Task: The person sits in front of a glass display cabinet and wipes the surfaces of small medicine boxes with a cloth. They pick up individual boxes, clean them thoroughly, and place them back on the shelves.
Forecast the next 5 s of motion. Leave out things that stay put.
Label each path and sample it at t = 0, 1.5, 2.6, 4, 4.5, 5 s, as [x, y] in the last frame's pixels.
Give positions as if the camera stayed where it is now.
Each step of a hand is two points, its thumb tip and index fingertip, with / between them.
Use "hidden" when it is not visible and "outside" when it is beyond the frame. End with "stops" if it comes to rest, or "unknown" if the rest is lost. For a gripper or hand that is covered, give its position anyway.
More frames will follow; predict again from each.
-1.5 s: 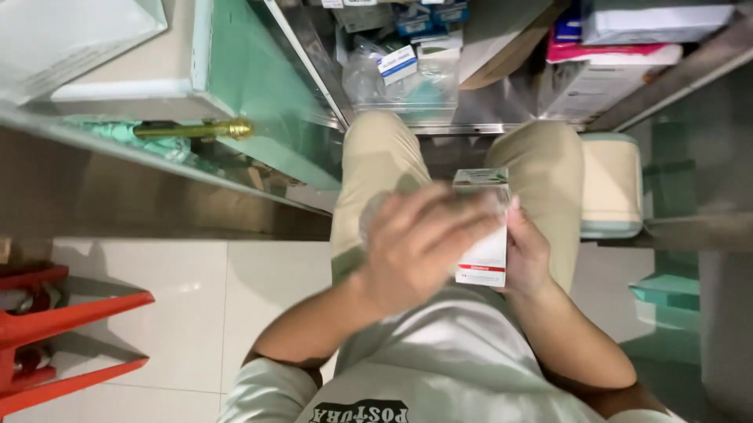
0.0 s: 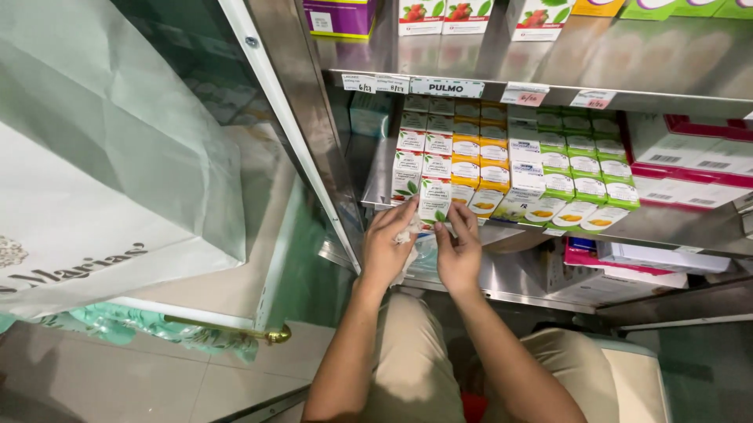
crumpled grey-beige cloth: [404, 244] [405, 231] [526, 379] [461, 240] [507, 91] [501, 116]
left hand: [416, 229]/[418, 201] [416, 223]/[411, 202] [539, 376]/[553, 352] [485, 239]/[473, 190] [524, 83]/[526, 11] [526, 88]/[528, 9]
right hand: [439, 223]/[450, 201] [427, 206]/[441, 216] [568, 402]/[595, 373] [519, 301]/[552, 230] [552, 67]/outside [520, 78]/[548, 44]

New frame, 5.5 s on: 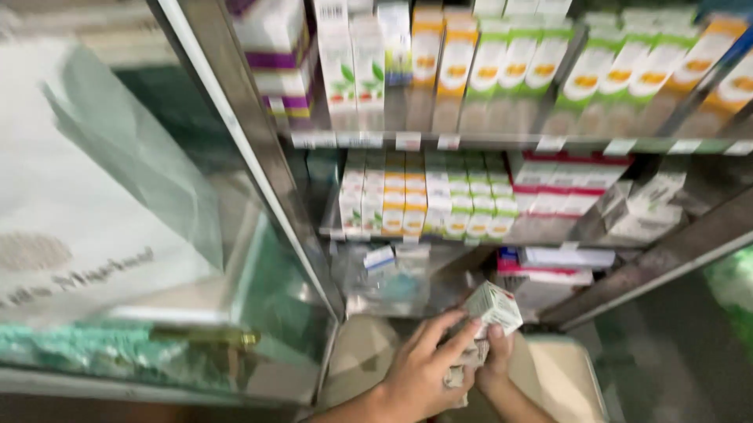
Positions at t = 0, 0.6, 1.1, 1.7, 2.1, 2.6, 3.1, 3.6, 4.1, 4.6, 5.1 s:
white medicine box with green leaf print: [493, 313] outside outside outside outside outside outside outside outside outside outside
crumpled grey-beige cloth: [465, 364] outside outside outside outside outside outside outside outside outside outside
left hand: [468, 363]/[477, 323] outside outside outside outside outside outside outside outside outside outside
right hand: [496, 330]/[495, 297] outside/[451, 415] outside outside outside outside outside outside outside outside outside

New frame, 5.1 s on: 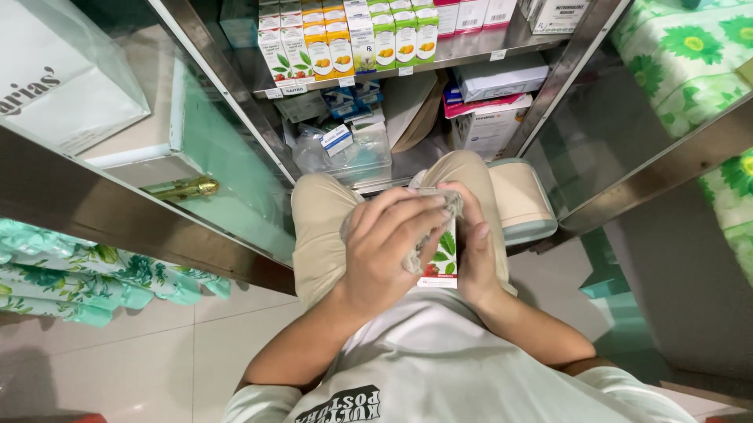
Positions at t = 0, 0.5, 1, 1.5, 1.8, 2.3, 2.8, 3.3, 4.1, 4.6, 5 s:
white medicine box with green leaf print: [442, 247] [449, 225] [455, 228] [458, 229] [474, 216] [463, 223] [453, 227] [445, 226] [458, 244] [457, 230] [468, 222]
crumpled grey-beige cloth: [418, 229] [432, 248] [433, 243] [437, 246] [450, 257] [448, 266] [438, 268] [420, 240] [420, 216] [441, 245] [440, 252]
left hand: [440, 223]/[449, 213] [455, 254]/[467, 241] [462, 250]/[471, 239] [465, 249]/[471, 247] [485, 277]/[490, 275] [483, 289]/[482, 280] [471, 291]/[472, 286] [468, 262]/[466, 251] [459, 235]/[466, 230] [472, 268]/[489, 260] [471, 290]/[474, 281]
right hand: [494, 225]/[445, 184] [508, 213]/[466, 178] [504, 217]/[462, 184] [513, 222]/[465, 182] [531, 223]/[481, 174] [521, 224]/[470, 180] [512, 229]/[458, 187] [489, 222]/[452, 190] [483, 220]/[447, 196] [464, 185]/[468, 206] [506, 198]/[473, 173]

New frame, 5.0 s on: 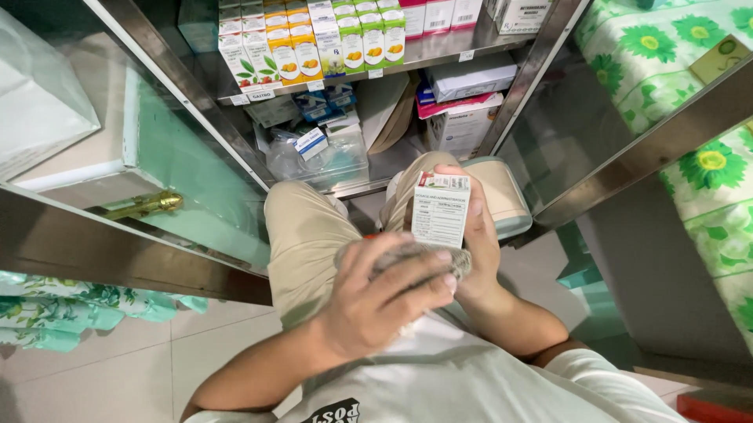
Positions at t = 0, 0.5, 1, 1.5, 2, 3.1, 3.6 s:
white medicine box with green leaf print: [439, 228] [440, 230] [438, 229] [414, 232] [424, 229] [432, 217] [434, 222]
crumpled grey-beige cloth: [412, 261] [407, 272] [406, 275] [396, 269] [393, 270] [391, 258] [391, 265]
left hand: [445, 297]/[447, 288] [442, 298]/[443, 287] [447, 305]/[456, 297] [431, 292]/[441, 283] [423, 294]/[432, 283] [424, 269]/[441, 267] [426, 283]/[449, 270]
right hand: [474, 202]/[441, 178] [475, 202]/[439, 175] [473, 199]/[435, 173] [446, 207]/[405, 185] [459, 200]/[420, 175] [458, 174]/[396, 175] [459, 190]/[399, 172]

